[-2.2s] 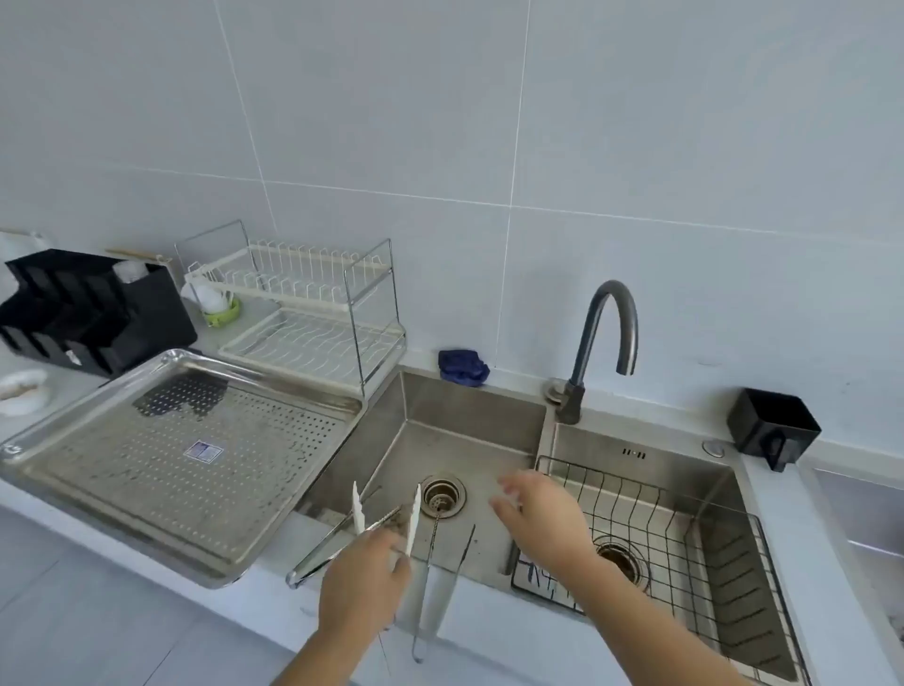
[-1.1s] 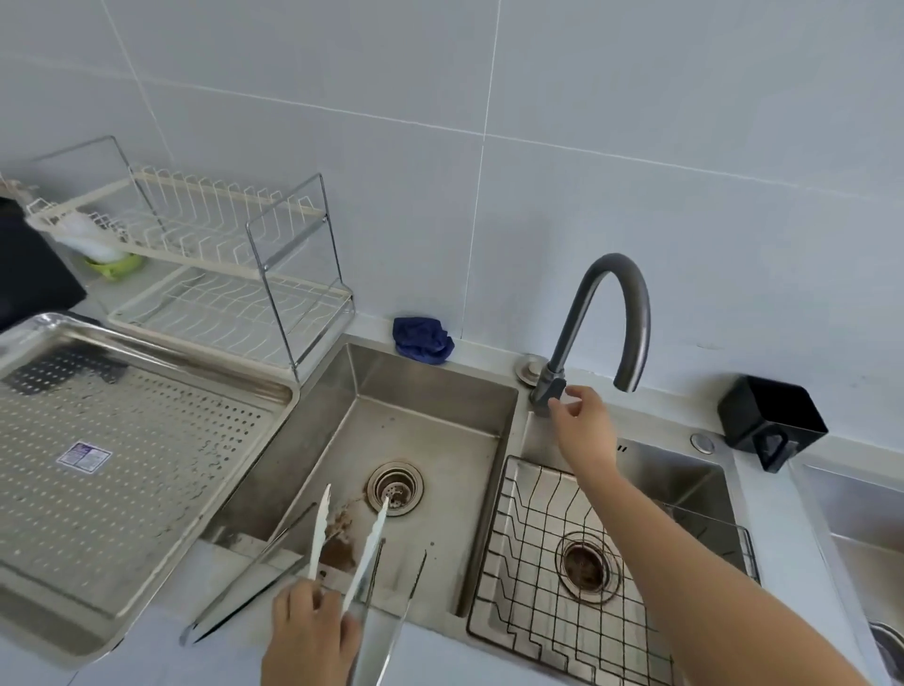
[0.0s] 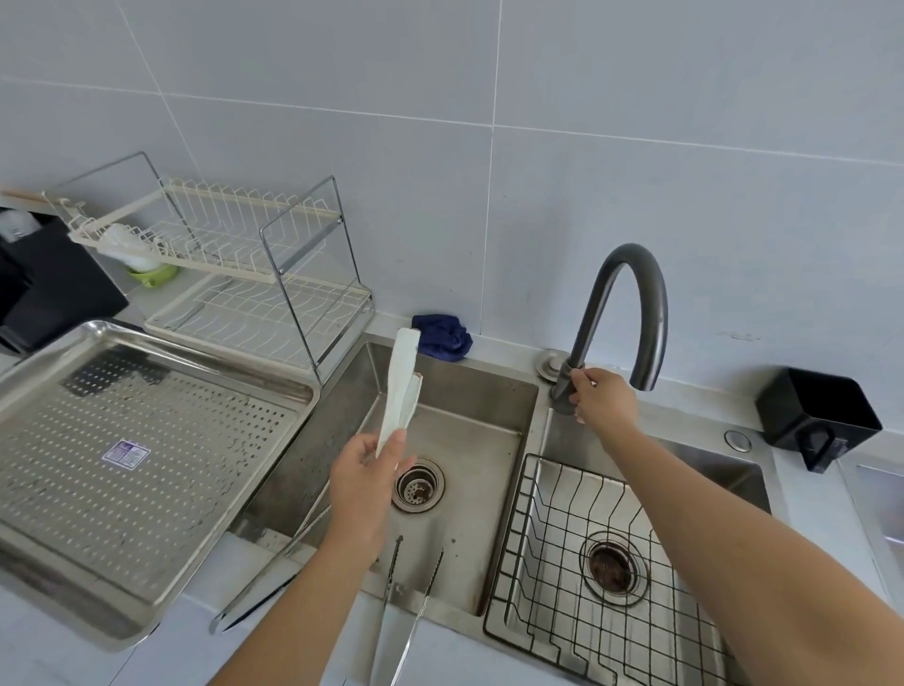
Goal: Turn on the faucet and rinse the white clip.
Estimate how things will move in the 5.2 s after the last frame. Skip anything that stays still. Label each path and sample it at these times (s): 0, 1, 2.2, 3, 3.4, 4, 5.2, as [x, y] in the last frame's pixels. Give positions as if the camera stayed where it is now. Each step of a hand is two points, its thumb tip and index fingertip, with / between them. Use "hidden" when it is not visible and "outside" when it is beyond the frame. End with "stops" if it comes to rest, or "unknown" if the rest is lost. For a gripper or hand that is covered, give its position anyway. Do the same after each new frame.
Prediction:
white tongs: [395, 421] [414, 435] [436, 470] [511, 515] [525, 482] [543, 487] [532, 484]
left hand: [402, 434]/[396, 452] [405, 443]/[418, 434] [425, 487]/[441, 486] [513, 560]/[523, 539] [499, 529]/[510, 517] [526, 530]/[539, 515] [519, 511]/[528, 509]
right hand: [578, 370]/[572, 378] [575, 384]/[567, 406] [579, 386]/[571, 389] [560, 442]/[540, 453] [577, 437]/[564, 453] [590, 455]/[578, 442] [586, 451]/[571, 471]

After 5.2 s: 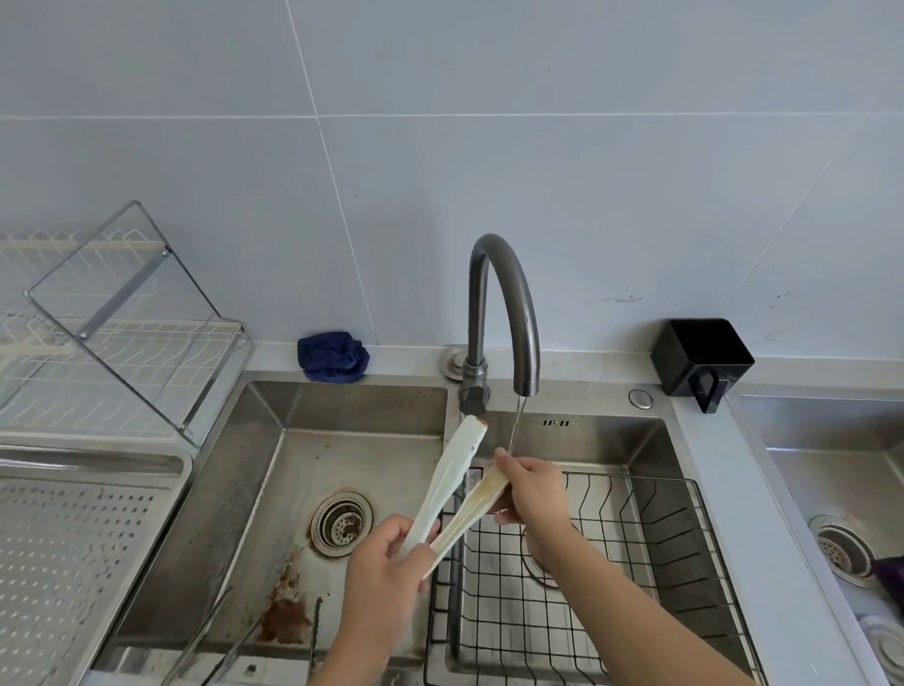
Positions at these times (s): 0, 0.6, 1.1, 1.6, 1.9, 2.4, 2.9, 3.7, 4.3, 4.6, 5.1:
white tongs: [448, 509] [446, 503] [453, 499] [448, 502] [452, 505] [457, 489] [451, 482] [472, 477] [468, 474] [472, 466] [478, 451]
left hand: [436, 548]/[443, 545] [441, 537]/[445, 530] [440, 528]/[449, 525] [435, 530]/[438, 532] [433, 540]/[442, 537] [434, 513]/[441, 520] [441, 503]/[438, 518] [461, 494]/[461, 506] [456, 497]/[461, 501] [461, 484]/[468, 489] [464, 465]/[473, 470]
right hand: [500, 454]/[489, 479] [484, 484]/[483, 461] [503, 474]/[490, 464] [489, 472]/[474, 445] [534, 438]/[504, 455] [527, 406]/[501, 418] [467, 447]/[481, 445] [500, 444]/[505, 444] [507, 438]/[504, 425] [506, 424]/[506, 412] [499, 439]/[504, 431]

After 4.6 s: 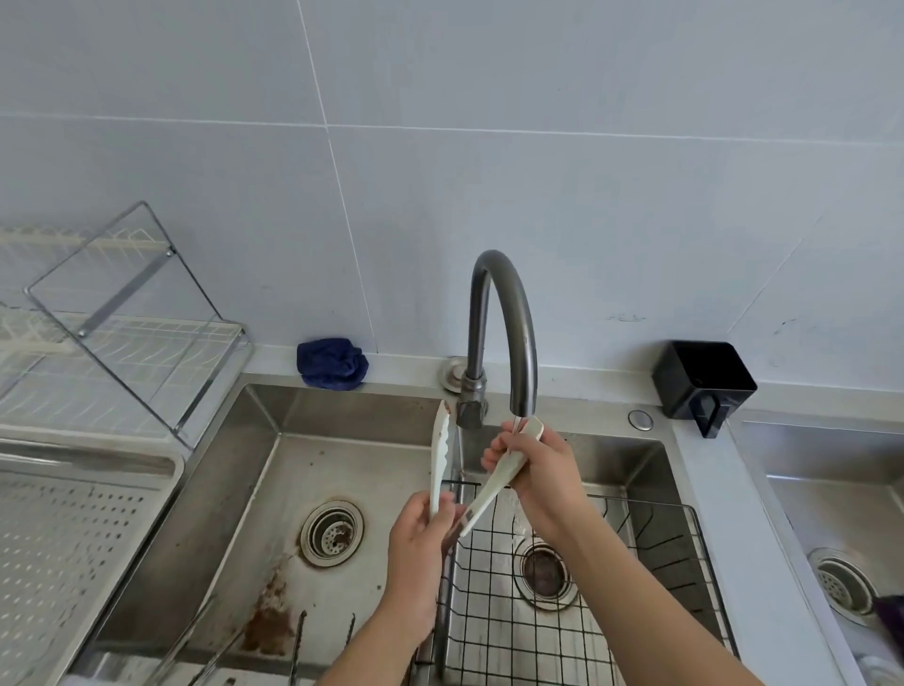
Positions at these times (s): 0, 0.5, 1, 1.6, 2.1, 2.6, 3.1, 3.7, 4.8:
white tongs: [465, 484] [472, 469] [473, 489] [461, 501] [480, 507] [477, 540] [460, 530] [460, 524] [445, 503]
left hand: [453, 502]/[459, 507] [457, 483]/[466, 487] [459, 499]/[473, 502] [446, 509]/[466, 518] [466, 513]/[475, 503] [462, 558]/[484, 545] [445, 554]/[472, 541] [449, 534]/[477, 537] [451, 533]/[467, 540]
right hand: [501, 442]/[502, 430] [494, 457]/[499, 449] [555, 420]/[512, 455] [511, 427]/[492, 459] [539, 422]/[505, 440] [506, 429]/[486, 453] [482, 464]/[474, 461] [486, 449]/[479, 450] [539, 426]/[513, 459]

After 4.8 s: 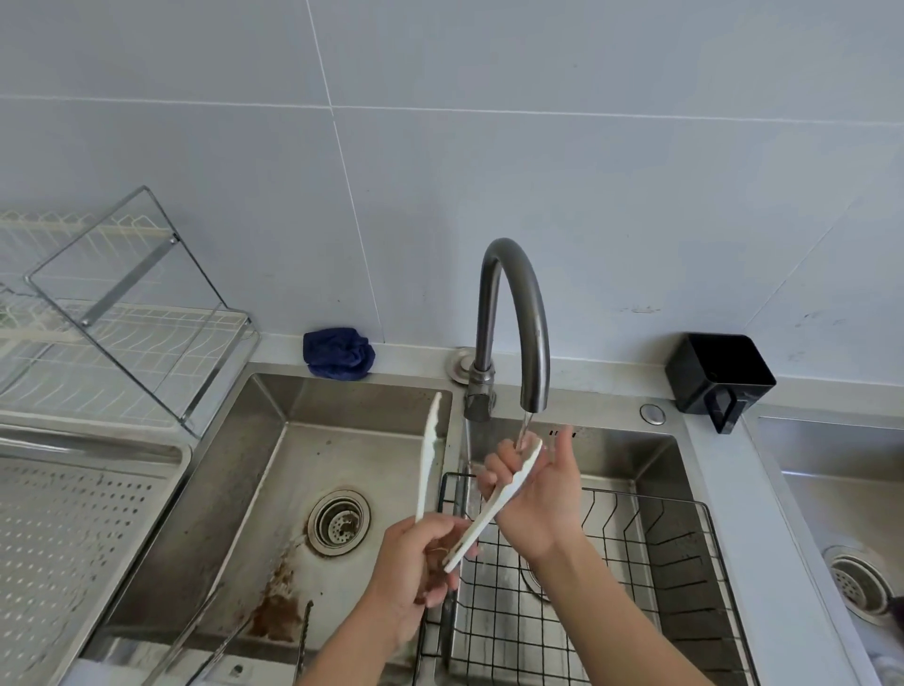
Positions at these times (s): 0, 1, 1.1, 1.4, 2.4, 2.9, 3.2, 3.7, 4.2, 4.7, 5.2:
white tongs: [452, 498] [463, 493] [463, 480] [473, 487] [460, 460] [470, 494] [456, 509] [445, 508] [454, 502] [519, 473] [510, 461]
left hand: [458, 528]/[474, 535] [486, 524]/[479, 527] [488, 509]/[479, 514] [492, 519]/[485, 522] [469, 491]/[476, 477] [480, 521]/[488, 495] [460, 545]/[467, 529] [430, 539]/[425, 556] [439, 546]/[459, 529] [477, 482]/[480, 487] [479, 398]/[495, 409]
right hand: [549, 421]/[522, 454] [526, 416]/[508, 424] [494, 431]/[497, 418] [529, 409]/[520, 418] [469, 477]/[473, 441] [508, 450]/[503, 445] [494, 478]/[497, 447] [499, 491]/[491, 473] [501, 481]/[494, 475] [502, 447]/[489, 449] [538, 428]/[487, 471]

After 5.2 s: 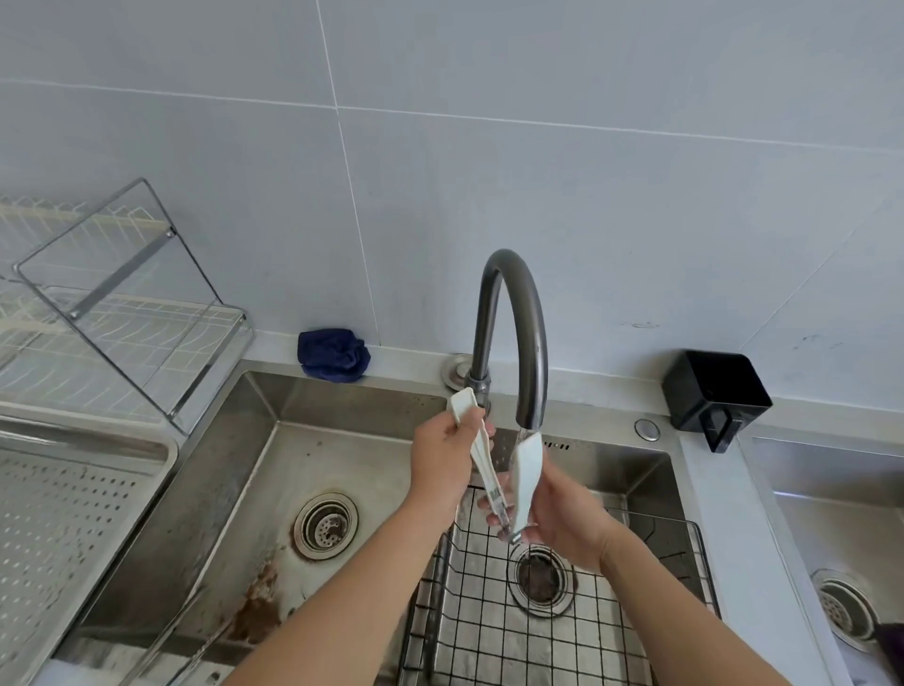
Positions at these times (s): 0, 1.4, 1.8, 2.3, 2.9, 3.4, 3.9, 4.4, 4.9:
white tongs: [503, 474] [543, 492] [514, 481] [513, 479] [501, 475] [494, 463] [560, 543] [634, 644] [622, 674]
left hand: [474, 409]/[490, 421] [513, 425]/[525, 434] [482, 424]/[495, 423] [535, 446]/[533, 442] [488, 403]/[502, 409] [451, 408]/[469, 416] [476, 586]/[465, 520] [461, 613]/[454, 554] [464, 602]/[460, 549]
right hand: [532, 441]/[478, 483] [529, 486]/[545, 468] [472, 487]/[490, 458] [484, 486]/[483, 446] [456, 455]/[459, 424] [458, 466]/[476, 449] [505, 514]/[542, 488] [566, 612]/[617, 566] [555, 630]/[589, 586]

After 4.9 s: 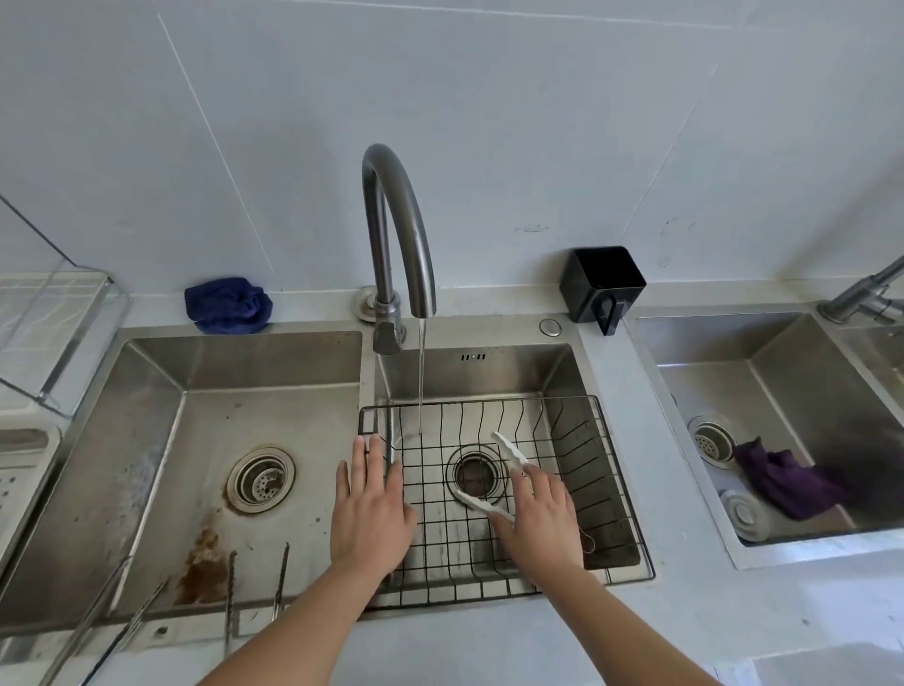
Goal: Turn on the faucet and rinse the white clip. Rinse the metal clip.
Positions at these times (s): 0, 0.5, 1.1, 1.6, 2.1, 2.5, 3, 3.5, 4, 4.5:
metal tongs: [250, 628] [250, 628] [247, 664] [260, 608] [346, 537] [356, 534] [372, 491] [387, 460] [381, 461] [377, 461]
left hand: [406, 506]/[395, 463] [308, 518]/[289, 480] [297, 590]/[216, 567] [289, 538]/[248, 501] [360, 481]/[385, 452] [373, 477]/[402, 453] [384, 470]/[405, 456] [400, 437]/[414, 427] [391, 434]/[407, 432] [391, 434]/[407, 419]
right hand: [489, 507]/[514, 466] [469, 514]/[480, 480] [445, 522]/[449, 487] [441, 517]/[444, 482] [373, 417]/[363, 456] [382, 430]/[369, 440] [406, 414]/[393, 421] [419, 394]/[403, 395] [407, 386]/[399, 389] [398, 420]/[393, 395]

